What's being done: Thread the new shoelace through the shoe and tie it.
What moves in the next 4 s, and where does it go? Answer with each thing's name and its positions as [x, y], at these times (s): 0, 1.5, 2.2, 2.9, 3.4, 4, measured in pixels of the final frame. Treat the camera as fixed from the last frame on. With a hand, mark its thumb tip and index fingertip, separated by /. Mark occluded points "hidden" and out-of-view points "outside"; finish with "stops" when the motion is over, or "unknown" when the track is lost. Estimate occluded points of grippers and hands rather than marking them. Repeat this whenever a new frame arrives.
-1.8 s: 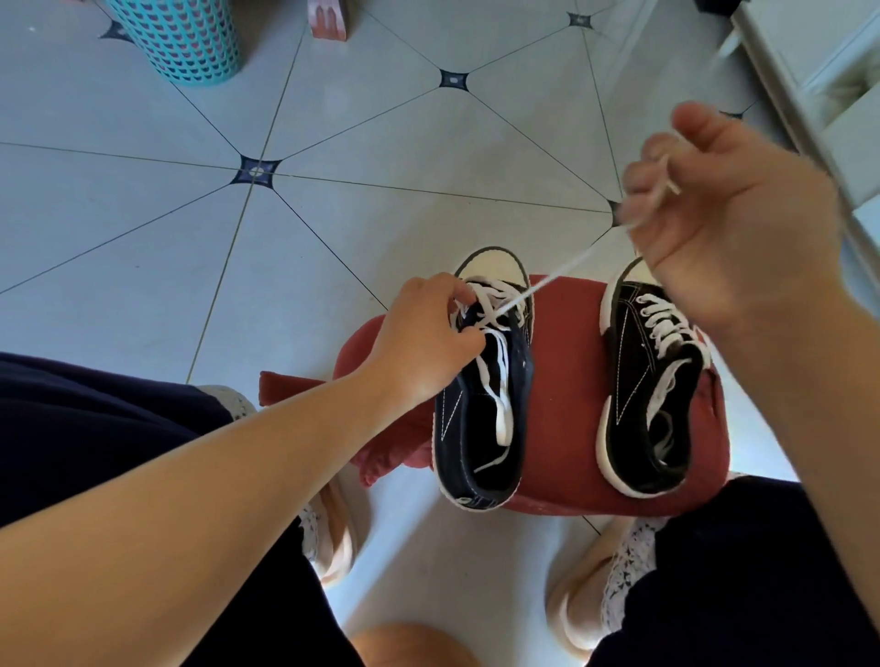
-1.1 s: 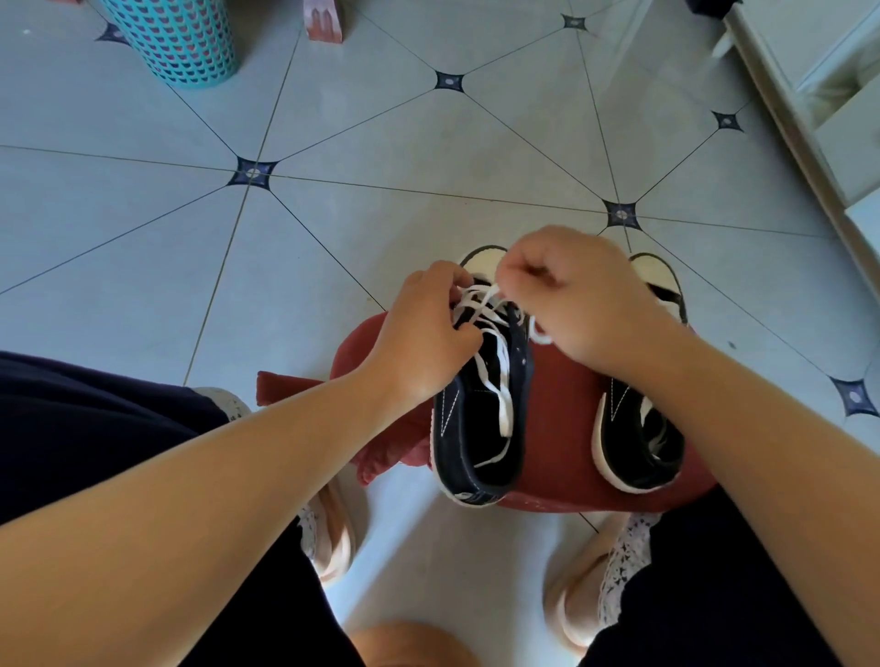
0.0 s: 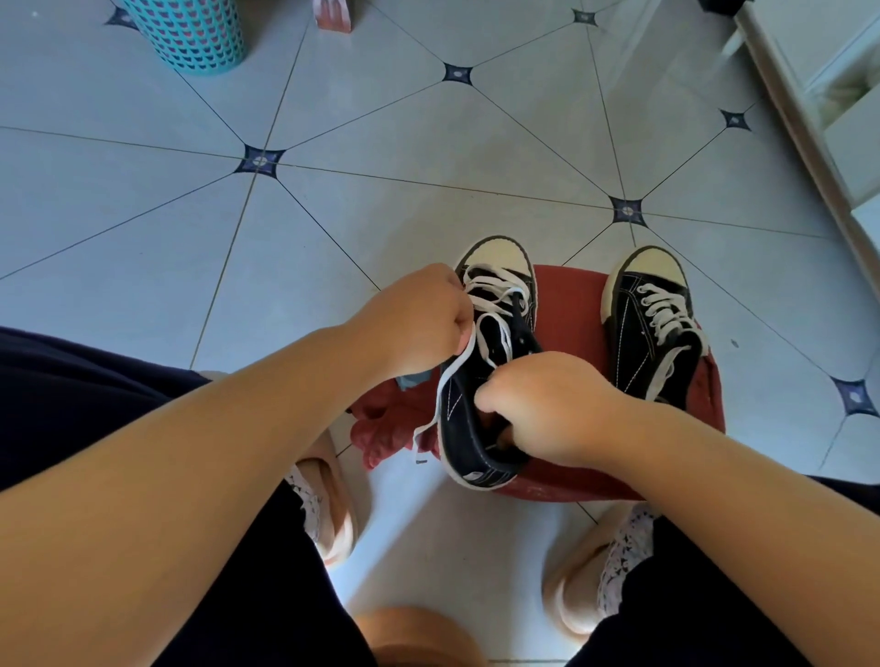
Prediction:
white shoelace: [487, 314] [527, 301] [508, 288] [504, 293] [508, 306] [509, 287]
left hand: [441, 319]/[453, 344] [529, 309]/[530, 299] [506, 321]/[506, 314] [473, 223]/[494, 224] [512, 322]/[485, 305] [504, 169]/[507, 175]
right hand: [505, 406]/[512, 418] [572, 295]/[564, 299] [516, 319]/[511, 312] [519, 323]/[507, 298] [527, 316]/[513, 282] [531, 317]/[514, 283]

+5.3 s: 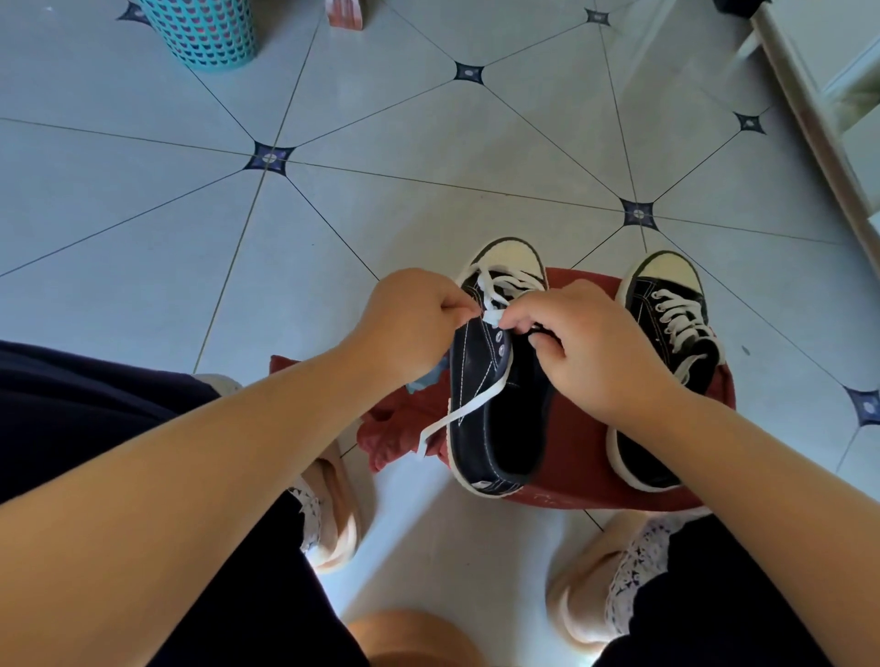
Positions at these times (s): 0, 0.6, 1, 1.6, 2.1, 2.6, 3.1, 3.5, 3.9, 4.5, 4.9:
white shoelace: [495, 308] [495, 302] [494, 296] [514, 310] [507, 311] [503, 314] [501, 328] [499, 328] [506, 327] [516, 317] [523, 305]
left hand: [456, 301]/[476, 303] [489, 330]/[484, 318] [493, 332]/[490, 322] [499, 326]/[490, 295] [491, 324]/[482, 280] [486, 326]/[489, 287] [474, 330]/[513, 311] [471, 330]/[494, 347] [466, 327]/[480, 342] [479, 325]/[502, 338] [516, 342]/[520, 346]
right hand: [545, 334]/[501, 323] [524, 331]/[487, 309] [517, 331]/[486, 300] [606, 240]/[627, 191] [538, 320]/[526, 315] [525, 303]/[525, 319] [512, 343]/[499, 345] [505, 342]/[488, 348] [517, 321]/[536, 327] [532, 290]/[525, 306] [613, 261]/[590, 217]

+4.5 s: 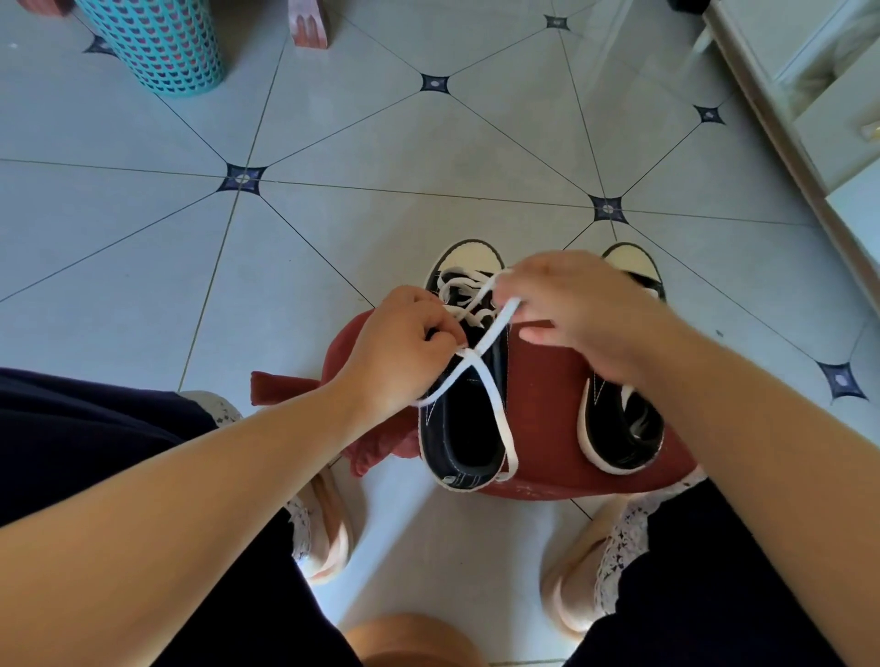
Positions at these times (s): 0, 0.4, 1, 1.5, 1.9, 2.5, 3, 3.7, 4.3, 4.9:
white shoelace: [476, 316] [480, 304] [488, 305] [487, 304] [483, 299] [470, 309] [471, 324] [492, 317] [488, 304] [486, 306]
left hand: [442, 327]/[466, 337] [480, 340]/[483, 344] [491, 328]/[497, 342] [474, 330]/[492, 324] [483, 332]/[484, 331] [417, 160]/[404, 159] [474, 288]/[470, 288] [501, 361]/[504, 366] [521, 353]/[486, 330] [489, 359]/[485, 345]
right hand: [486, 289]/[481, 305] [556, 257]/[533, 217] [492, 319]/[495, 297] [504, 333]/[503, 320] [487, 320]/[486, 301] [490, 339]/[499, 308] [507, 416]/[529, 425] [600, 264]/[615, 305] [524, 307]/[521, 297] [509, 338]/[514, 307]

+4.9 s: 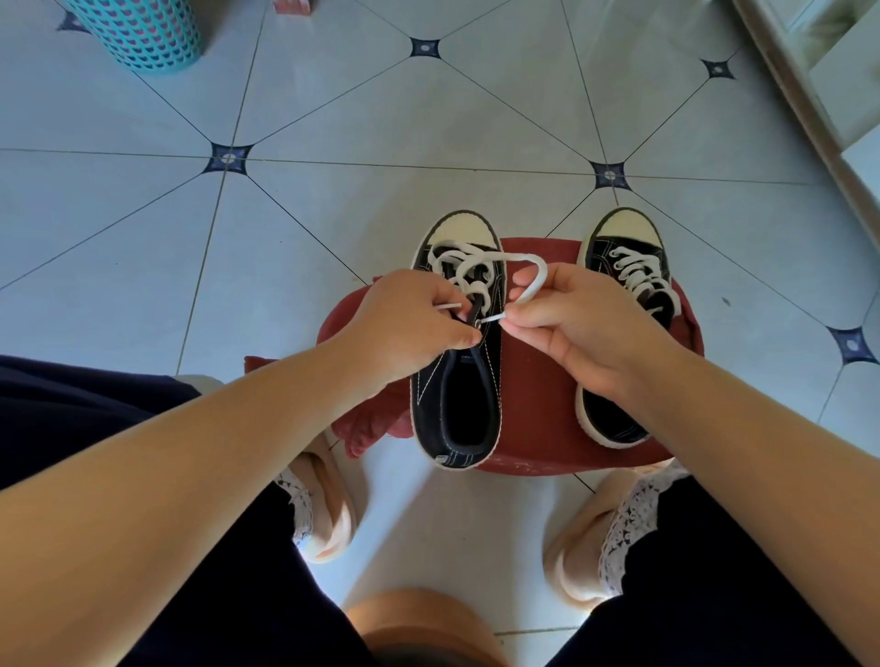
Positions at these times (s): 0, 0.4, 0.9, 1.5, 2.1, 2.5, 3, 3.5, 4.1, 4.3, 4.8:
white shoelace: [476, 278] [478, 277] [477, 277] [464, 284] [460, 286] [452, 277] [448, 274] [454, 272] [453, 272] [454, 272] [462, 288]
left hand: [481, 334]/[476, 319] [487, 330]/[477, 315] [478, 319]/[479, 323] [444, 203]/[448, 190] [436, 272]/[433, 267] [429, 315]/[439, 316] [433, 313]/[428, 309] [446, 328]/[447, 322] [451, 323]/[449, 317] [454, 323]/[450, 314] [464, 317]/[444, 259]
right hand: [501, 311]/[505, 279] [489, 341]/[485, 300] [485, 319]/[488, 289] [497, 318]/[471, 250] [494, 291]/[464, 289] [472, 316]/[453, 307] [459, 323]/[450, 308] [459, 318]/[457, 306] [474, 318]/[458, 303] [466, 326]/[459, 313] [501, 279]/[488, 285]

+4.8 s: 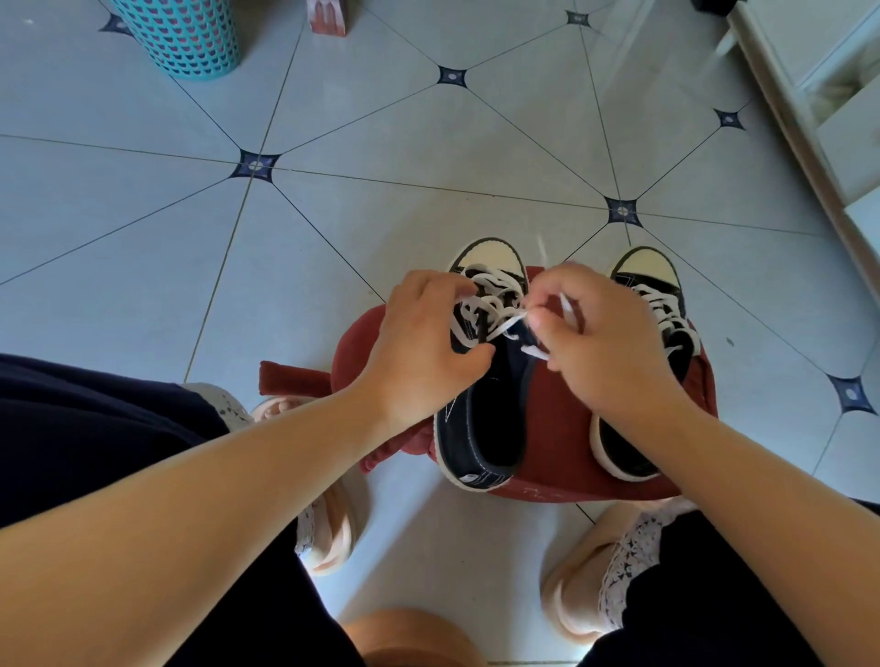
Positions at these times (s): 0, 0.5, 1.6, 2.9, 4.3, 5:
white shoelace: [495, 314] [494, 323] [494, 319] [501, 325] [501, 332] [492, 329]
left hand: [492, 342]/[475, 284] [474, 348]/[474, 294] [473, 291]/[473, 260] [470, 288]/[486, 289] [477, 289]/[482, 295] [464, 297]/[466, 307]
right hand: [532, 308]/[522, 314] [531, 339]/[518, 351] [517, 278]/[520, 274] [546, 281]/[570, 277] [529, 312]/[522, 304] [532, 319]/[532, 316]

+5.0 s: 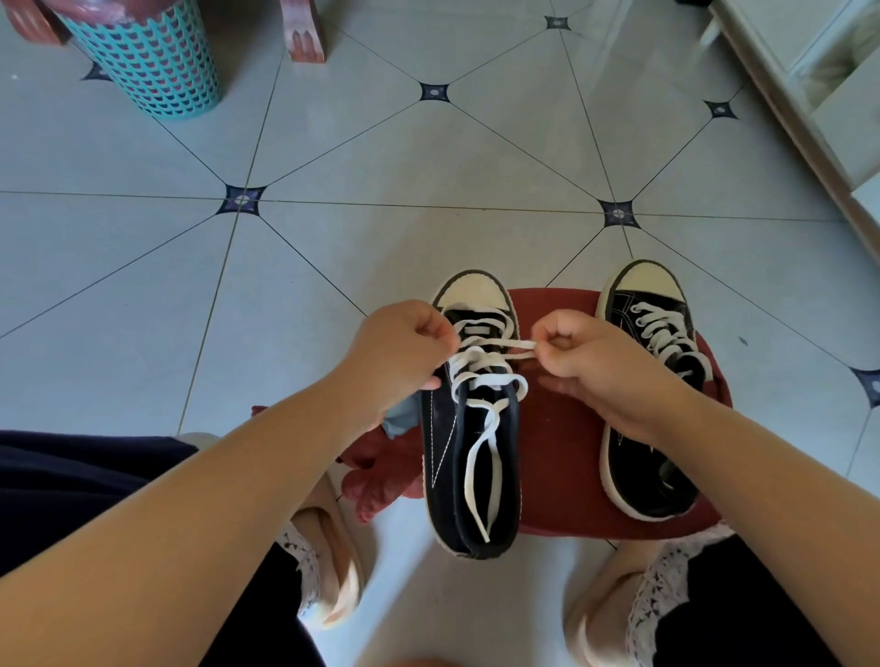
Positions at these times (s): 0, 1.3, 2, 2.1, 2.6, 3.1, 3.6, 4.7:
white shoelace: [484, 366] [494, 373] [489, 377] [491, 375] [487, 376] [485, 378] [481, 378] [478, 388]
left hand: [452, 334]/[454, 345] [477, 335]/[473, 343] [486, 322]/[466, 354] [473, 327]/[468, 348] [453, 341]/[455, 353] [473, 326]/[472, 351] [445, 344]/[454, 357] [466, 364]/[462, 372]
right hand: [527, 352]/[526, 350] [501, 321]/[509, 350] [486, 350]/[496, 365] [499, 343]/[509, 362] [505, 352]/[508, 362] [492, 330]/[512, 352] [490, 338]/[500, 354] [480, 369]/[486, 374]

